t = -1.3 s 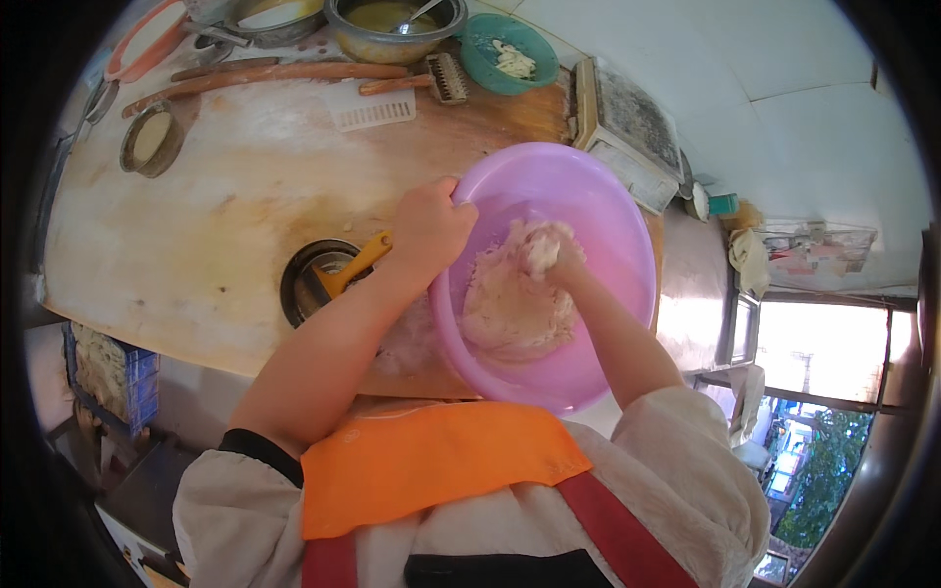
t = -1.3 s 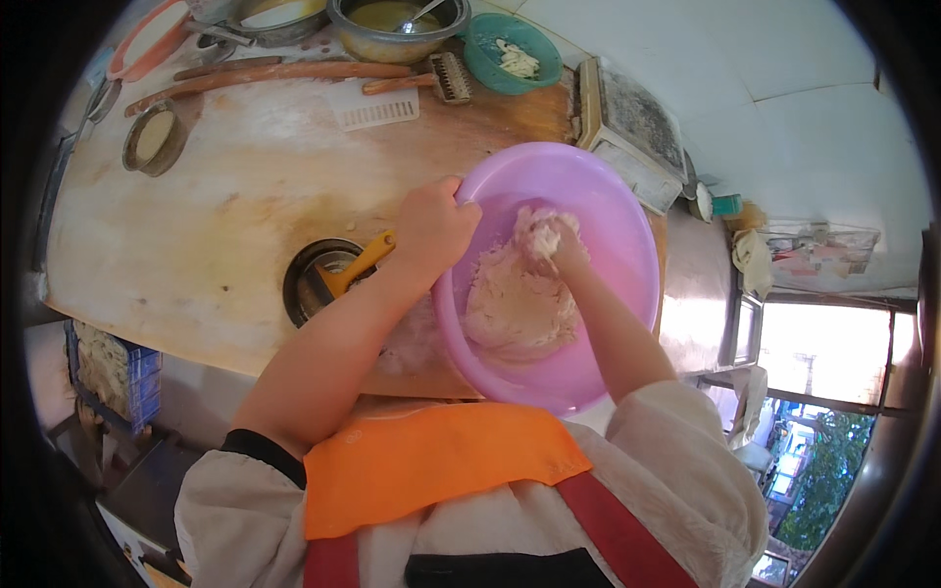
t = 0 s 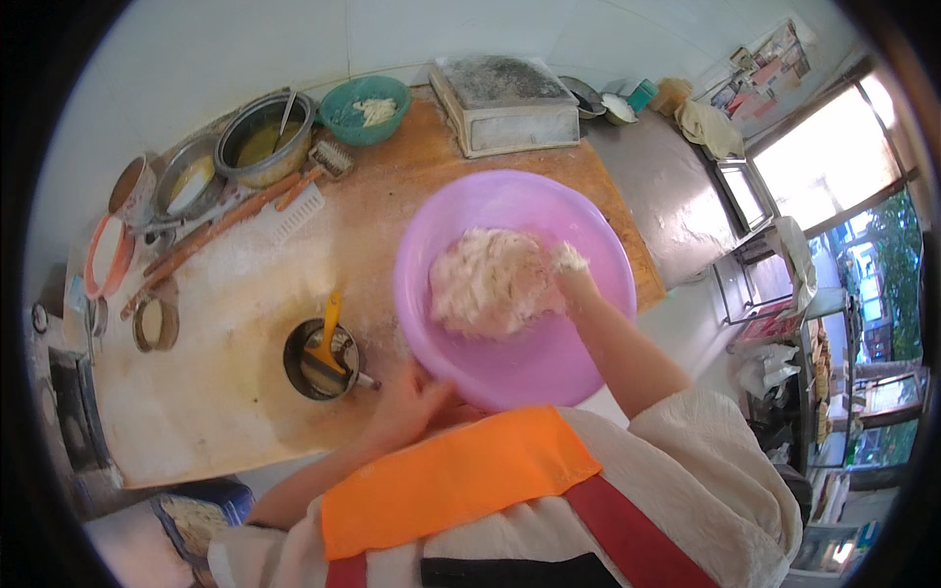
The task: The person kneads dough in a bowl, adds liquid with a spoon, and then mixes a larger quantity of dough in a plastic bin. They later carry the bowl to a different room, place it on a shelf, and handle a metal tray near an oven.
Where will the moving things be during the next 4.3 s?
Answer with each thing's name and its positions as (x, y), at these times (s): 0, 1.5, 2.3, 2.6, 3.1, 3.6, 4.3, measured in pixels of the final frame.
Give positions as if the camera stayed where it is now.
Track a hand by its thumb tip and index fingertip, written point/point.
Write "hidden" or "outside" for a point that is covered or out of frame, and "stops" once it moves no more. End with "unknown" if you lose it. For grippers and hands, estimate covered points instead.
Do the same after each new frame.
purple plastic basin: (515, 290) (525, 270) (516, 271) (522, 270) (524, 281) stops
lump of dough: (493, 282) (505, 302) (511, 304) (512, 304) (534, 305) (535, 299) (486, 311)
left hand: (436, 356)/(420, 343) (439, 245)/(435, 244) (433, 245)/(431, 243) (431, 242)/(428, 241) (432, 245)/(430, 248) (426, 241)/(425, 242) (434, 243)/(430, 243)
right hand: (538, 260)/(539, 257) (526, 257)/(518, 253) (503, 330)/(493, 320) (469, 305)/(464, 281) (550, 351)/(548, 350) (566, 303)/(558, 277) (498, 341)/(486, 329)

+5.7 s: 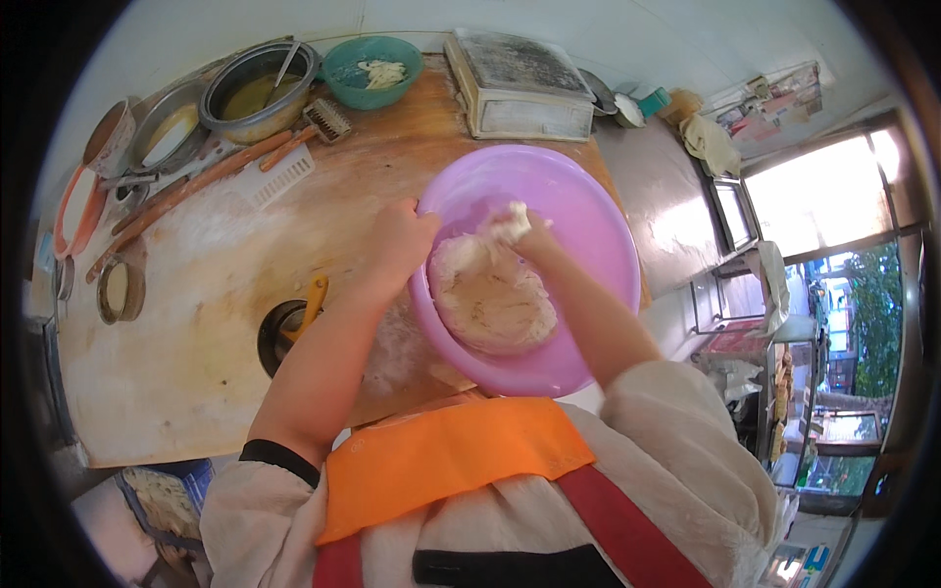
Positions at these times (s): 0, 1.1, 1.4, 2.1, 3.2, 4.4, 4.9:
lump of dough: (491, 294) (496, 298) (470, 317) (482, 308) (491, 301) (511, 307) (472, 299)
left hand: (427, 216)/(422, 218) (426, 221)/(419, 223) (429, 227)/(424, 229) (439, 227)/(435, 226) (430, 225)/(423, 223) (417, 248)/(404, 238) (426, 235)/(415, 240)
right hand: (488, 241)/(487, 234) (539, 287)/(537, 263) (486, 343)/(479, 323) (536, 269)/(541, 256) (488, 283)/(482, 268) (544, 280)/(549, 283) (463, 289)/(451, 268)

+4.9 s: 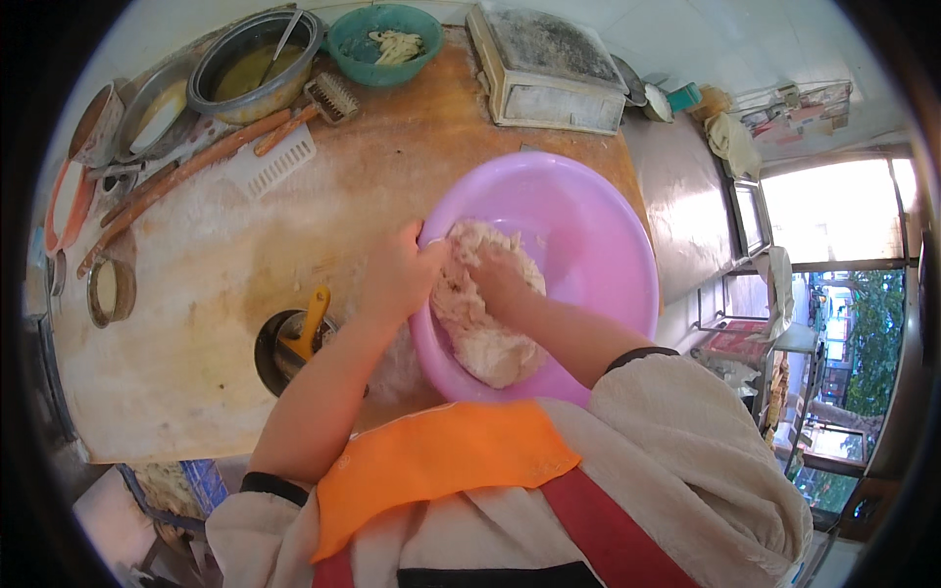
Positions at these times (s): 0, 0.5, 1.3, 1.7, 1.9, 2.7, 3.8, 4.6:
lump of dough: (487, 303) (489, 305) (503, 304) (510, 307) (485, 306) (493, 306) (506, 335) (509, 305)
right hand: (476, 287)/(464, 264) (538, 240)/(539, 225) (513, 308)/(512, 299) (544, 276)/(540, 261) (477, 263)/(473, 242) (500, 296)/(496, 285) (483, 345)/(480, 325) (452, 341)/(455, 328)

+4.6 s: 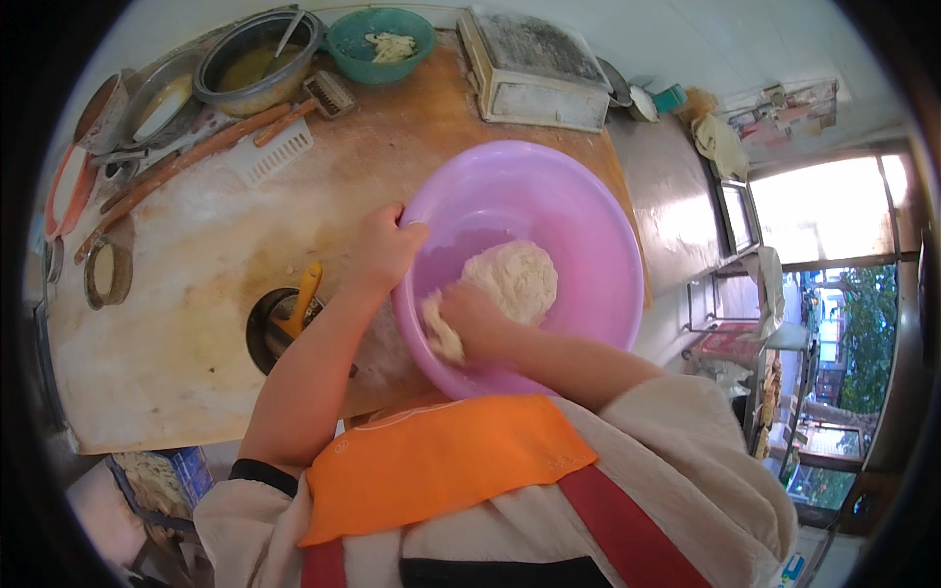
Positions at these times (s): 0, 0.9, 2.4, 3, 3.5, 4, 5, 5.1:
lump of dough: (498, 291) (500, 301) (494, 281) (509, 320) (509, 294) (483, 307) (519, 303) (520, 302)
left hand: (421, 226)/(416, 226) (433, 238)/(425, 233) (427, 260)/(420, 249) (436, 263)/(430, 256) (433, 255)/(427, 247) (433, 252)/(427, 244) (451, 238)/(444, 232) (450, 238)/(443, 232)
right hand: (442, 329)/(445, 317) (555, 291)/(566, 278) (531, 225)/(528, 203) (515, 305)/(518, 288) (543, 278)/(540, 286) (527, 311)/(533, 303) (538, 267)/(541, 251) (542, 269)/(544, 249)

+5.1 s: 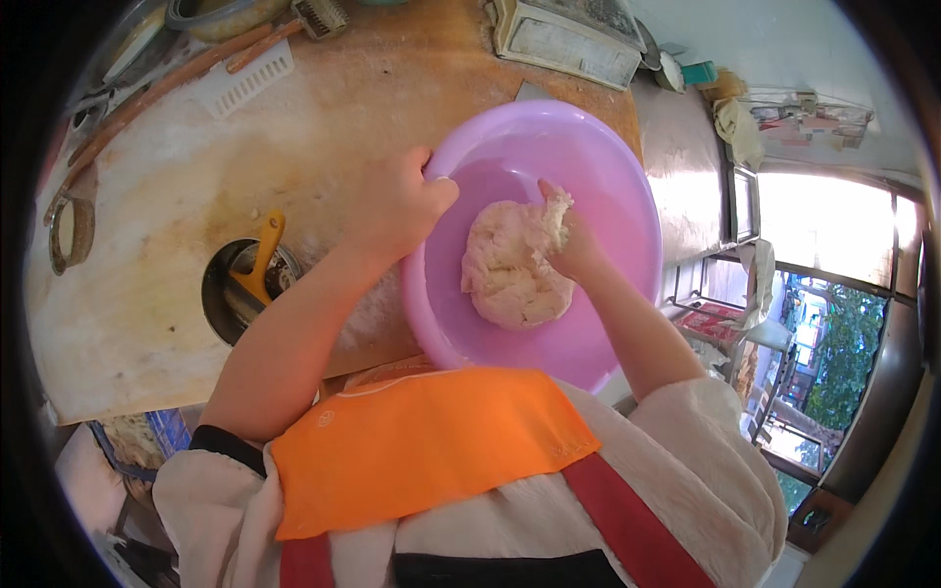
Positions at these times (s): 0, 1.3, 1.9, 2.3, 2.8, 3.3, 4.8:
purple plastic basin: (532, 247) (534, 240) (538, 243) (534, 250) (549, 259) (526, 255) (504, 241)
lump of dough: (518, 263) (495, 261) (503, 260) (496, 287) (496, 287) (480, 278) (465, 236)
left hand: (444, 184)/(436, 174) (445, 182)/(440, 175) (443, 176)/(432, 166) (416, 227)/(410, 209) (434, 220)/(424, 208) (420, 228)/(413, 218) (389, 238)/(367, 210)
right hand: (542, 224)/(546, 202) (434, 233)/(432, 203) (435, 249)/(436, 219) (560, 252)/(567, 241) (576, 220)/(575, 213) (478, 274)/(477, 239) (518, 192)/(514, 191)

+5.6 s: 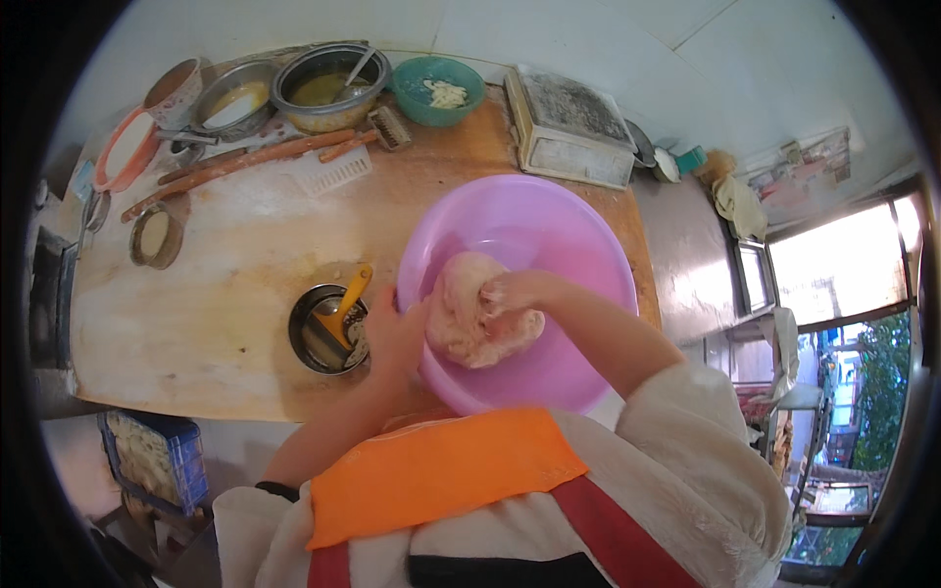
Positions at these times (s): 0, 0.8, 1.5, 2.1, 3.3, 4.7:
purple plastic basin: (518, 298) (385, 275) (327, 257) (344, 263) (324, 263) (327, 258)
lump of dough: (481, 310) (377, 321) (377, 321) (372, 292) (389, 281) (381, 283)
left hand: (421, 295)/(413, 286) (276, 293)/(264, 275) (248, 316)/(242, 292) (250, 287)/(245, 264) (252, 296)/(246, 276) (258, 285)/(255, 266)
right hand: (490, 316)/(484, 302) (346, 171)/(337, 162) (334, 98)/(339, 95) (362, 317)/(355, 308) (334, 316)/(335, 307) (364, 299)/(358, 294)

